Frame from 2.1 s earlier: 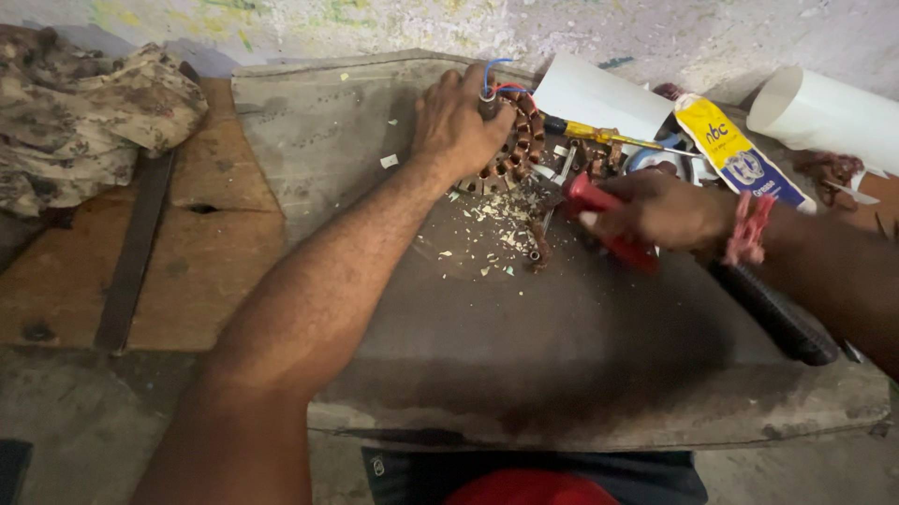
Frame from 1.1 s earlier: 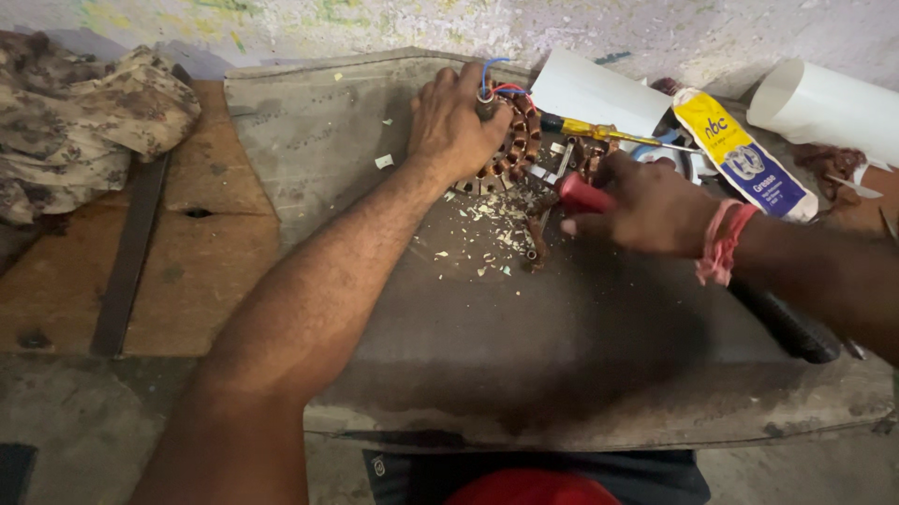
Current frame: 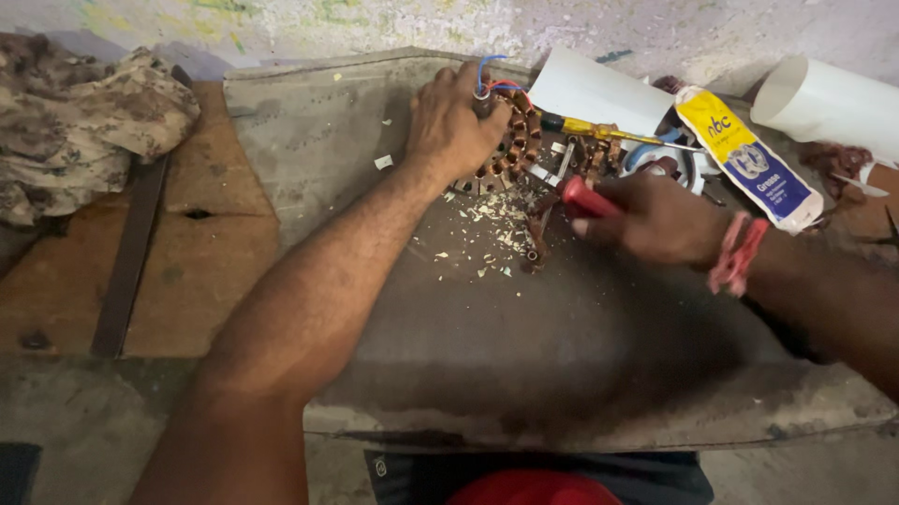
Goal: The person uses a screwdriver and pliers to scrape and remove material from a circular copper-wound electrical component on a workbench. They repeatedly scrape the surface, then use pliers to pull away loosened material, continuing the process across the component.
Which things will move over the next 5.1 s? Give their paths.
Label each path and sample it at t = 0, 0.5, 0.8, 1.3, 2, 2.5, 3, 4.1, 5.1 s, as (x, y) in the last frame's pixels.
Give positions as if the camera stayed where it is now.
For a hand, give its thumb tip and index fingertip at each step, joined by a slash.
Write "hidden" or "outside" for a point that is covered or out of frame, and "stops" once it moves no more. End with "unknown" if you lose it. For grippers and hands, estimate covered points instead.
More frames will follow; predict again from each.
right hand: (577, 224)/(583, 209) (570, 215)/(583, 205) (569, 223)/(602, 208) (586, 244)/(590, 201) (576, 227)/(585, 203) (580, 226)/(591, 206) (573, 224)/(590, 215) (589, 223)/(611, 232) (566, 224)/(598, 217)

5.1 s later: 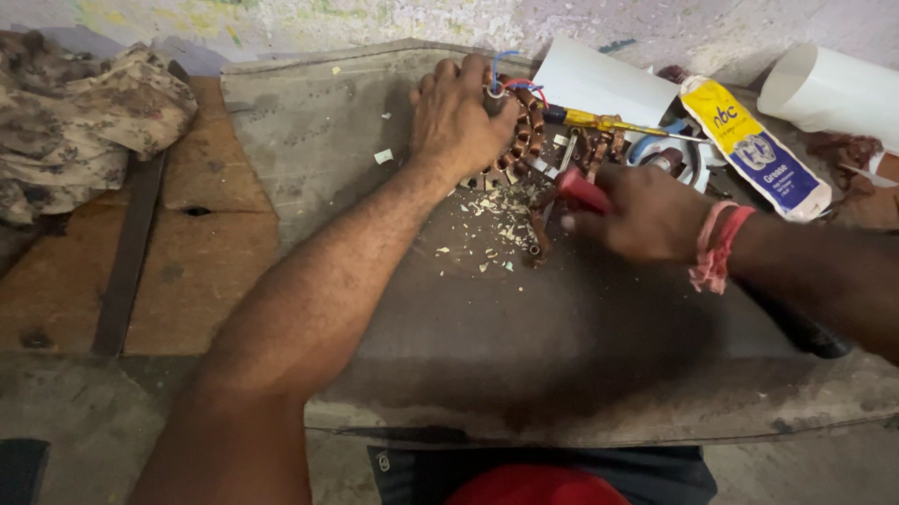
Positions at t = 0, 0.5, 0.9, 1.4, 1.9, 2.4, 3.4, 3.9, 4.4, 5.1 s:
right hand: (570, 218)/(604, 211) (580, 224)/(603, 212) (572, 217)/(598, 211) (597, 232)/(602, 199) (591, 229)/(621, 182) (574, 211)/(596, 195) (559, 214)/(585, 205) (562, 231)/(583, 209) (582, 238)/(597, 196) (574, 210)/(602, 211)

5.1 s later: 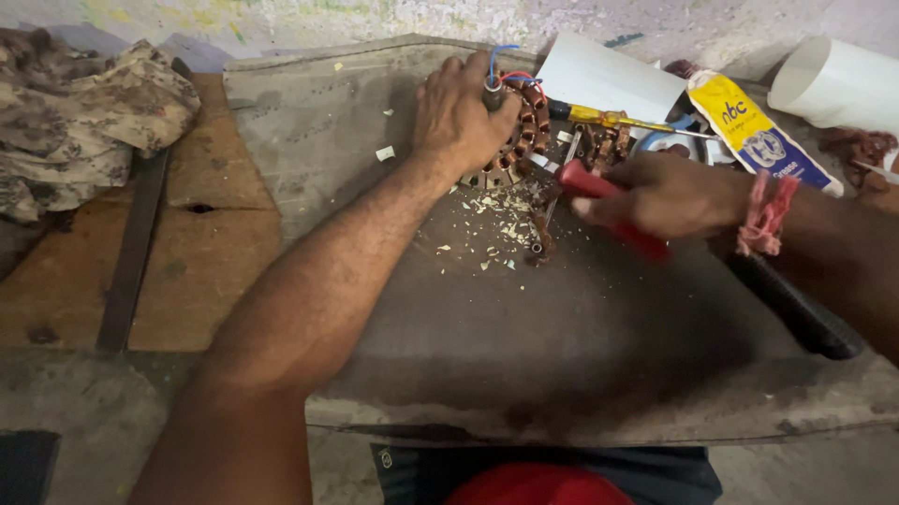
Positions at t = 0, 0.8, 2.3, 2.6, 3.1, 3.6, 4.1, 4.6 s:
round copper-wound stator: (499, 136) (496, 132) (495, 131) (497, 127) (496, 132) (496, 131) (485, 127) (484, 123)
red-handled cutting pliers: (591, 188) (584, 179) (600, 164) (608, 167) (675, 42) (629, 67) (619, 151) (610, 171)
left hand: (511, 103)/(480, 54) (504, 92)/(490, 67) (508, 86)/(486, 70) (503, 93)/(492, 62) (527, 92)/(490, 46) (513, 96)/(500, 42) (486, 83)/(486, 68) (486, 81)/(489, 62)
right hand: (575, 205)/(605, 207) (610, 207)/(600, 168) (624, 188)/(612, 163) (631, 200)/(607, 159) (620, 80)/(637, 72) (590, 142)/(642, 68) (597, 189)/(610, 167) (648, 117)/(643, 106)

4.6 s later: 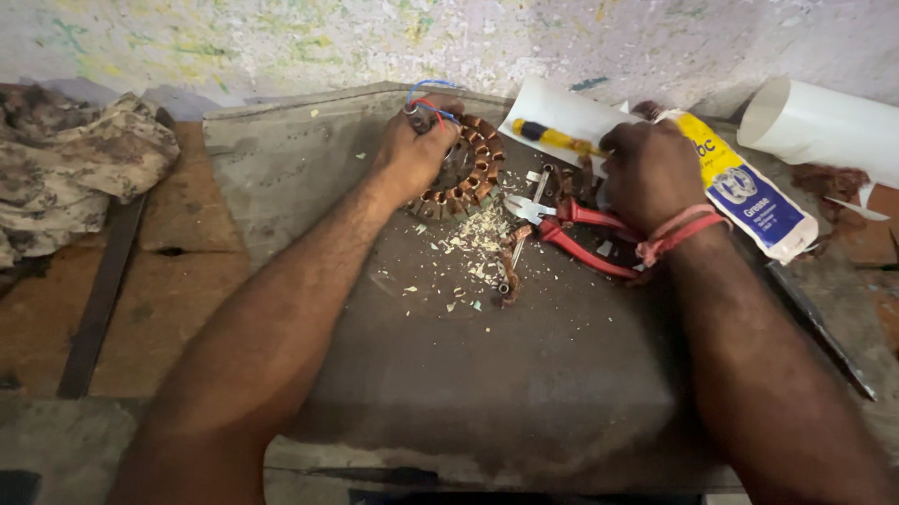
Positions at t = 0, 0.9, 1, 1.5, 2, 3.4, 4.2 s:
round copper-wound stator: (452, 166) (456, 163) (458, 164) (452, 147) (448, 148) (455, 164) (446, 164)
yellow and black screwdriver: (579, 146) (611, 245) (607, 265) (620, 222) (599, 213) (648, 204) (615, 213)
left hand: (451, 126)/(456, 108) (453, 126)/(447, 127) (456, 120)/(456, 107) (436, 101)/(439, 108) (424, 107)/(442, 111) (448, 126)/(458, 114) (438, 127)/(457, 113)
right hand: (612, 158)/(607, 148) (544, 235)/(549, 224) (536, 237)/(548, 243) (543, 200)/(547, 208) (509, 199)/(518, 193) (565, 193)/(558, 184) (531, 200)/(525, 195)

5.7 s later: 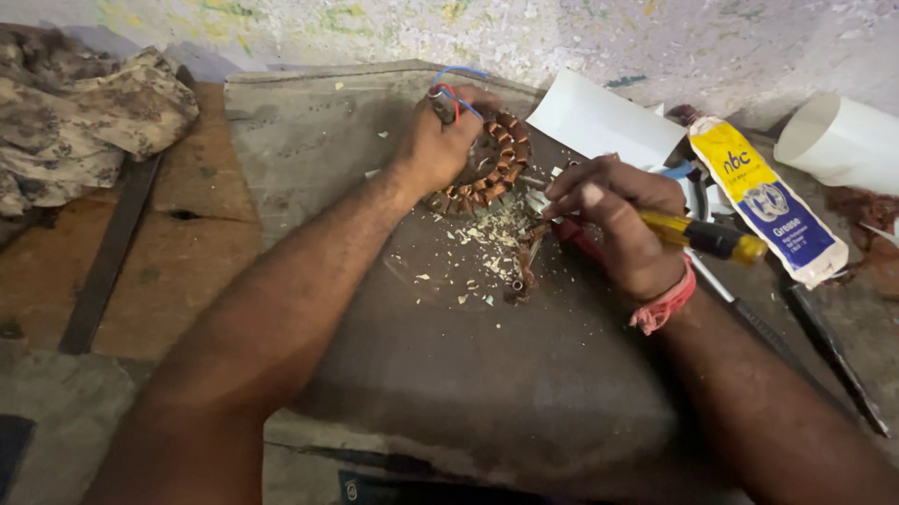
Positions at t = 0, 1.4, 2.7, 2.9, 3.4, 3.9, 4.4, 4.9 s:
red-handled cutting pliers: (584, 227) (595, 228) (615, 244) (606, 249) (592, 246) (587, 241) stops
yellow and black screwdriver: (649, 222) (629, 148) stops
left hand: (472, 118)/(489, 109) (493, 120)/(498, 103) (503, 122)/(493, 131) (496, 118)/(496, 95) (497, 129)/(501, 81) (499, 132)/(501, 88) (500, 130)/(501, 92) (498, 138)/(503, 90)
right hand: (595, 193)/(567, 207) (585, 258)/(601, 210) (582, 286)/(600, 259) (591, 284)/(593, 266) (580, 262)/(577, 270) (574, 254)/(568, 256) (571, 249)/(574, 265) (561, 270)/(572, 266)

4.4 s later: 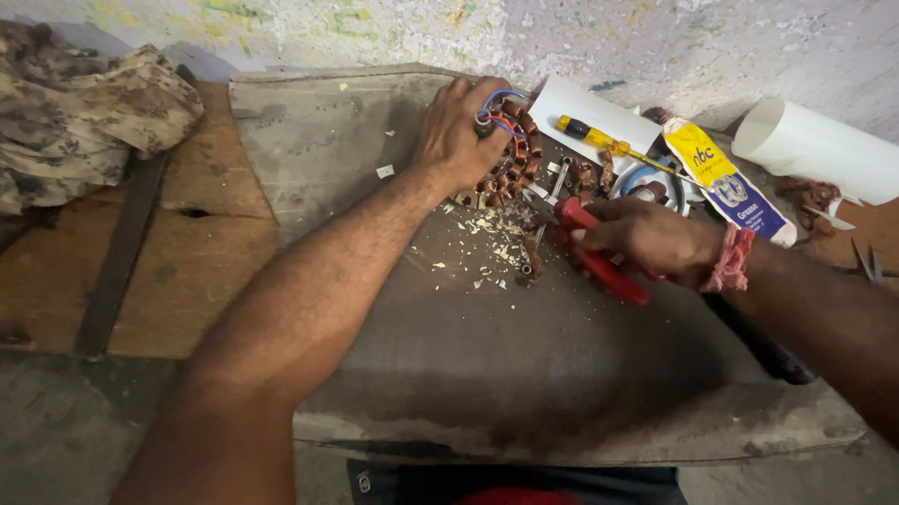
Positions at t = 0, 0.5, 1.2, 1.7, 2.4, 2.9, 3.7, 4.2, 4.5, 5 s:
right hand: (575, 236)/(576, 252) (566, 256)/(573, 253) (572, 256)/(596, 221) (575, 236)/(579, 253) (569, 240)/(573, 252) (563, 240)/(583, 246) (574, 254)/(599, 215) (579, 230)/(593, 255) (578, 242)/(605, 250) (583, 236)/(600, 252)

